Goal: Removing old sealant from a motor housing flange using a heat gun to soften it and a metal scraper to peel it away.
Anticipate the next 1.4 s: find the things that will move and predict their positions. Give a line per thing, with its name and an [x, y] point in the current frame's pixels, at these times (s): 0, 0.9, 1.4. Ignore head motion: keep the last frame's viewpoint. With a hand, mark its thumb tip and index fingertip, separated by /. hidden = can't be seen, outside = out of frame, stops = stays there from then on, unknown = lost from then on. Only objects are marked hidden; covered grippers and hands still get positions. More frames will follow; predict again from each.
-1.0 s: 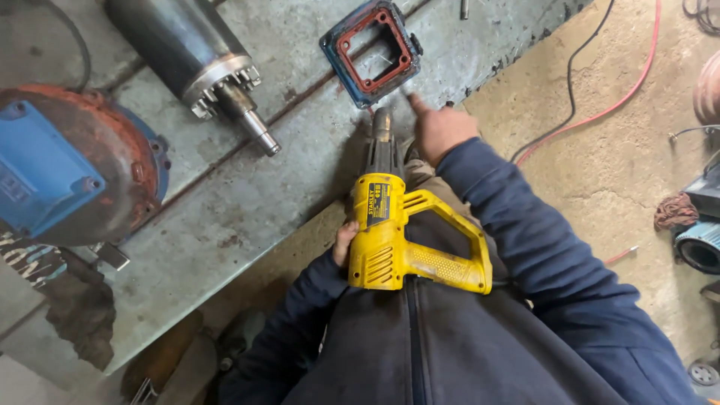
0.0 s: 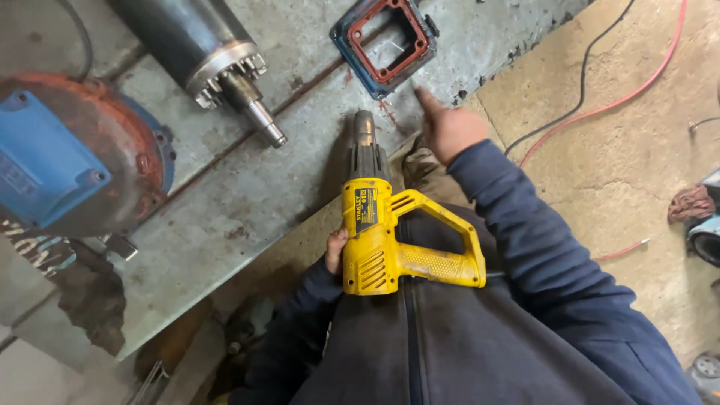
small metal scraper: [414, 85] [397, 93] [402, 90]
right hand: [422, 123]/[415, 94] [417, 133]/[399, 97] [413, 122]/[411, 92]

